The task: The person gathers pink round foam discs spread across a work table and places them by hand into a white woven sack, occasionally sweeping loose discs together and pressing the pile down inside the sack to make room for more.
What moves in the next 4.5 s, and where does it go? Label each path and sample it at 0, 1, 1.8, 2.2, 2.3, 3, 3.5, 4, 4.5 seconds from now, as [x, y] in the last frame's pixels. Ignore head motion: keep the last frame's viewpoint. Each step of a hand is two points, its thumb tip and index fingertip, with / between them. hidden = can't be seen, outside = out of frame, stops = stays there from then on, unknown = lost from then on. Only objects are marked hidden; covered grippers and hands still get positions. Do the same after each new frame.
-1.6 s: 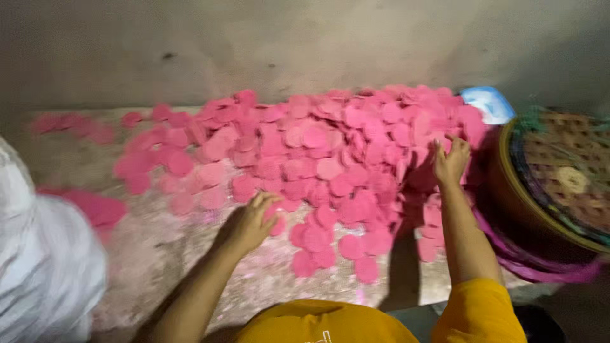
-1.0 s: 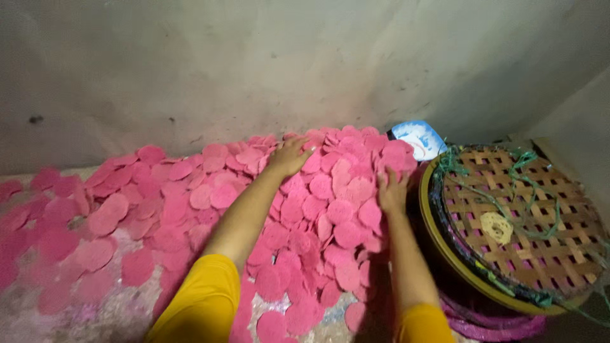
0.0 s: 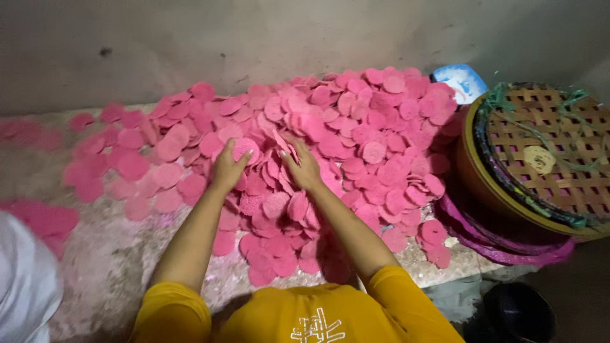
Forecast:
handful of pink discs: [265, 167] [204, 203] [212, 203] [193, 218] [181, 223] hidden hidden hidden hidden
handful of pink discs: hidden hidden hidden hidden hidden hidden [223, 158] [208, 151] [183, 175]
left hand: [254, 148]/[238, 132] [150, 191]/[150, 197] [206, 216]/[194, 201] [183, 221]/[175, 208] [173, 223]/[166, 209] [22, 211]/outside [203, 199]/[175, 181] [202, 200]/[183, 181] [170, 186]/[163, 180]
right hand: [280, 151]/[283, 134] [213, 204]/[214, 194] [225, 198]/[222, 189] [200, 213]/[196, 191] [191, 209]/[193, 183] [202, 193]/[190, 175] [221, 147]/[217, 139] [209, 159]/[206, 140] [180, 166]/[180, 154]

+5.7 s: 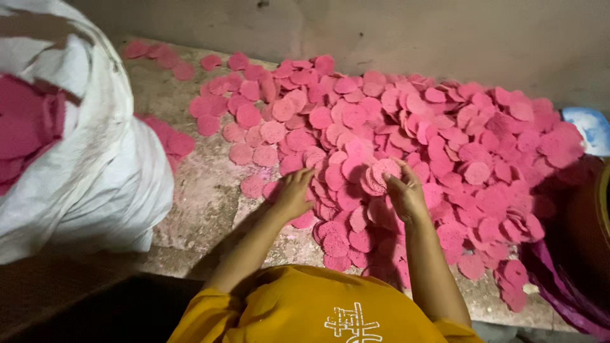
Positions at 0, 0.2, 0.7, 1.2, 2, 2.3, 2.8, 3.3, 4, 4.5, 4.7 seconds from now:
handful of pink discs: [380, 176] [374, 184] [283, 187] hidden hidden hidden hidden hidden hidden hidden hidden
handful of pink discs: hidden hidden hidden hidden [299, 188] [300, 184] [16, 111] hidden hidden hidden hidden
handful of pink discs: hidden hidden hidden hidden hidden hidden hidden hidden [284, 196] [300, 196] [312, 193]
left hand: [314, 205]/[314, 167] [302, 186]/[292, 162] [285, 184]/[272, 164] [39, 127]/outside [294, 189]/[289, 163] [306, 186]/[291, 163] [29, 118]/outside [293, 177]/[291, 159] [282, 192]/[278, 180] [295, 188]/[281, 180] [312, 194]/[298, 174]
right hand: [387, 174]/[388, 158] [381, 177]/[371, 165] [307, 178]/[306, 152] [338, 159]/[342, 152] [342, 172]/[345, 156] [348, 159]/[345, 148] [333, 213]/[328, 171] [354, 180]/[352, 158] [334, 163]/[333, 157] [361, 159]/[363, 156] [320, 184]/[321, 180]

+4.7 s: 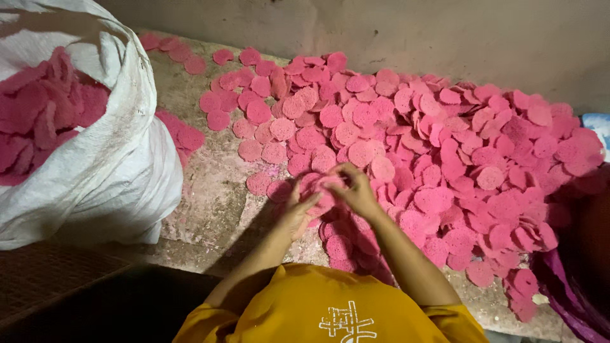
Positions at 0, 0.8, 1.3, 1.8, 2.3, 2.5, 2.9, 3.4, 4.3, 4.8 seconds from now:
handful of pink discs: hidden hidden [307, 198] [296, 187] [309, 183] [161, 122] [7, 106] hidden hidden hidden
handful of pink discs: hidden hidden hidden hidden hidden hidden hidden hidden [263, 177] [282, 176]
left hand: [319, 194]/[306, 172] [83, 128]/[13, 110] [315, 198]/[323, 191] [288, 188]/[270, 176] [310, 180]/[297, 166] [197, 139]/[140, 116] [91, 121]/[16, 93] [290, 200]/[280, 170] [270, 175]/[258, 160] [285, 175]/[274, 162]
right hand: [328, 184]/[329, 180] [358, 158]/[361, 138] [311, 214]/[310, 165] [347, 171]/[350, 157] [313, 197]/[314, 161] [337, 171]/[342, 144] [352, 164]/[354, 149] [317, 192]/[312, 173] [299, 170]/[307, 155] [321, 145]/[313, 151]

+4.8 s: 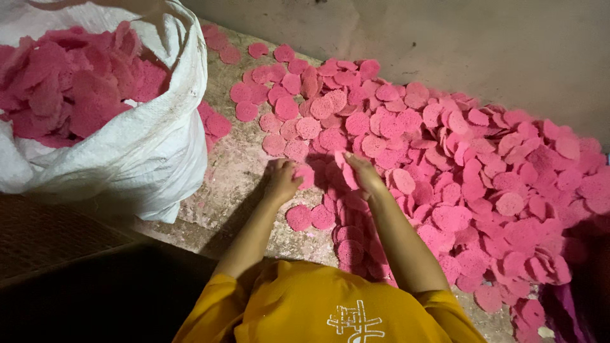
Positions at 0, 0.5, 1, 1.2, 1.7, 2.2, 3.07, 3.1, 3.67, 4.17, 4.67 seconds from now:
handful of pink discs: [302, 176] [330, 177] [60, 78] hidden hidden hidden hidden hidden hidden hidden hidden
handful of pink discs: hidden hidden hidden hidden [340, 169] [326, 202] [312, 202] [311, 202] [60, 61] hidden hidden
left hand: [305, 176]/[296, 162] [325, 178]/[314, 163] [126, 109]/[40, 69] [131, 107]/[51, 69] [309, 229]/[313, 204] [307, 192]/[312, 189] [310, 198]/[306, 178] [310, 199]/[305, 177] [99, 91]/[22, 49] [240, 139]/[221, 107] [324, 181]/[307, 139]
right hand: [346, 152]/[337, 156] [341, 164]/[338, 161] [370, 162]/[375, 146] [350, 182]/[347, 158] [341, 177]/[340, 156] [338, 192]/[341, 181] [352, 184]/[351, 178] [353, 180]/[352, 175] [374, 171]/[370, 162] [329, 206]/[343, 166] [326, 204]/[333, 172]

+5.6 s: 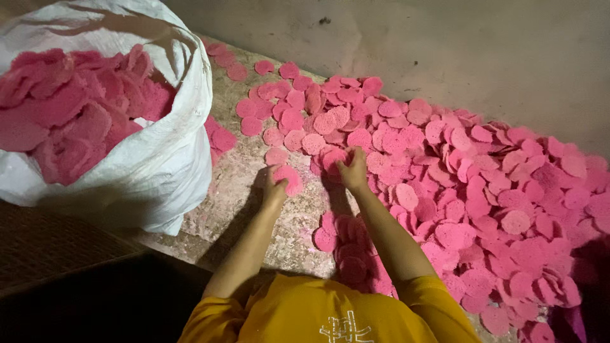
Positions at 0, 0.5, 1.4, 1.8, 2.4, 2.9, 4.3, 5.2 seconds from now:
white woven sack: [105, 124] [105, 124] [105, 124] [73, 129] [63, 137] [70, 133] [125, 137] [125, 137]
handful of pink discs: [335, 162] [331, 169] [132, 51] hidden hidden hidden hidden hidden
left hand: [292, 174]/[284, 157] [290, 178]/[284, 162] [35, 167]/outside outside outside outside [350, 249]/[347, 217] [305, 191]/[319, 198]
right hand: [332, 152]/[344, 142] [330, 171]/[329, 163] [134, 77]/[134, 25] [39, 126]/[25, 102] outside [60, 102]/[45, 82] [377, 229]/[406, 213] [372, 213]/[365, 204]

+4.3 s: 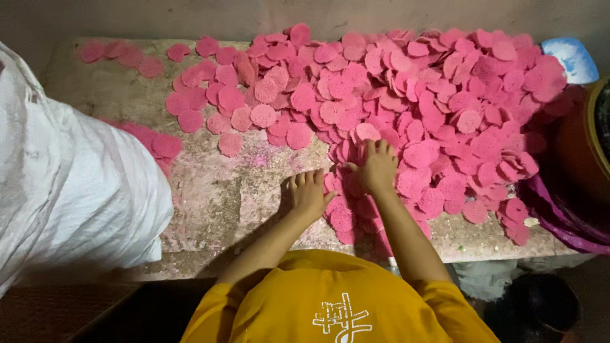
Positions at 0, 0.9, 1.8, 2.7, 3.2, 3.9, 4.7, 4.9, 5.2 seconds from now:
handful of pink discs: hidden [280, 176] [281, 178] outside hidden hidden hidden hidden hidden
left hand: [334, 195]/[321, 167] [272, 158]/[287, 159] [262, 170]/[280, 162] outside [270, 147]/[267, 123] [311, 158]/[298, 140] unknown
right hand: [352, 167]/[373, 142] [342, 154]/[333, 149] [323, 158]/[321, 157] [307, 208]/[289, 165] [304, 207]/[284, 176] [345, 148]/[336, 141] [352, 129]/[358, 116] [365, 122]/[368, 109] [331, 151]/[328, 138]

